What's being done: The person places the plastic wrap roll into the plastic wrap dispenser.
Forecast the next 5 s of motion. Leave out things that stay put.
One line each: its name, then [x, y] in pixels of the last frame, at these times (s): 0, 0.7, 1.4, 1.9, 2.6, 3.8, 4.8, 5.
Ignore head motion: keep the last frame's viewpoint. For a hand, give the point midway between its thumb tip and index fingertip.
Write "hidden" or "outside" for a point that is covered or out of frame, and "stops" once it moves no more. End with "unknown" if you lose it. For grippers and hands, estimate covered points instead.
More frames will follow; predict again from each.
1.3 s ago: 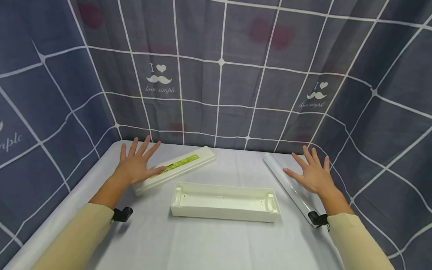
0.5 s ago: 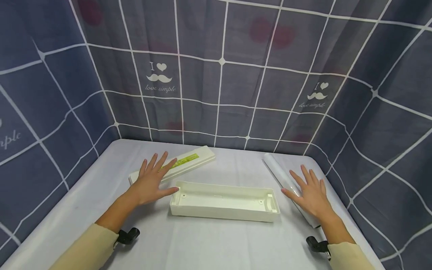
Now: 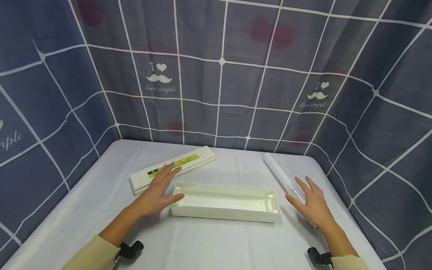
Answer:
left hand: [179, 182] [180, 193] [179, 197] stops
right hand: [292, 188] [296, 191] [297, 195] [297, 198] [298, 197] [298, 199] [295, 193] [293, 192]

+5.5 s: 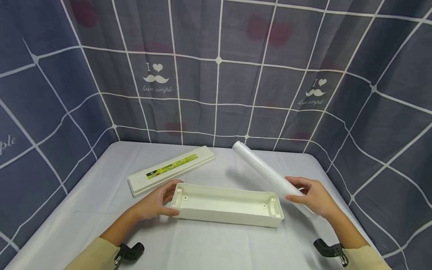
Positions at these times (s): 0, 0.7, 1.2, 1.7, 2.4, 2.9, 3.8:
plastic wrap roll: [274, 178] [261, 178] [249, 183] [240, 188] [232, 194] [227, 199] [226, 203]
right hand: [286, 190] [275, 191] [266, 194] [259, 196] [252, 200] [246, 203] [243, 207]

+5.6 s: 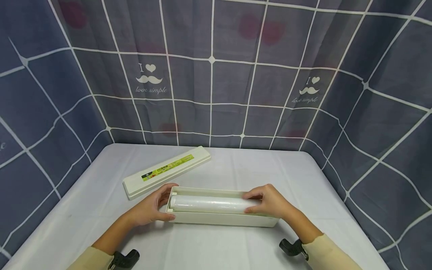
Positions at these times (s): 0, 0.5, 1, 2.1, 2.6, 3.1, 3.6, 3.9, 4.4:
left hand: [174, 204] [174, 204] [174, 204] [173, 204] [171, 201] [157, 193] [141, 189] [136, 188] [129, 186]
right hand: [242, 207] [247, 204] [259, 198] [270, 205] stops

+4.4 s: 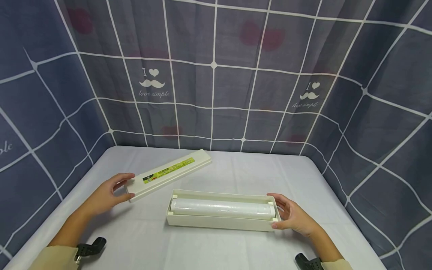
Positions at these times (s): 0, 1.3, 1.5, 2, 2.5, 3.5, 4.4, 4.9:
white dispenser lid with green label: [170, 172] [170, 172] [170, 172] [170, 172] [170, 172] [170, 172] [173, 171] [179, 169]
left hand: [131, 187] [133, 190] [133, 190] [133, 190] [134, 188] [134, 188] [136, 186] [142, 183]

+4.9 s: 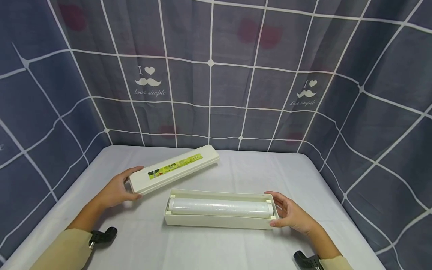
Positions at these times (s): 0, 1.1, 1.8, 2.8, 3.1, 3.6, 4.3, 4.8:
white dispenser lid with green label: [176, 169] [192, 166] [202, 169] [211, 175] [212, 177] [214, 182] [217, 187] [217, 188]
left hand: [139, 183] [151, 179] [159, 180] [166, 184] [166, 185] [167, 189] [169, 192] [170, 192]
right hand: [267, 210] [268, 209] [268, 209] [271, 197] [268, 188] [265, 183] [262, 189] [263, 191]

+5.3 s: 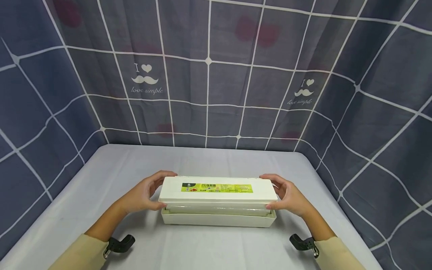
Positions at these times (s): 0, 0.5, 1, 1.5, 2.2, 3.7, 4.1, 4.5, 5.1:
white dispenser lid with green label: [218, 189] [220, 193] [220, 197] stops
left hand: [169, 192] [169, 195] [171, 198] [170, 199] [170, 198] [169, 203] stops
right hand: [264, 193] [266, 200] [267, 203] [265, 202] [265, 203] [265, 208] stops

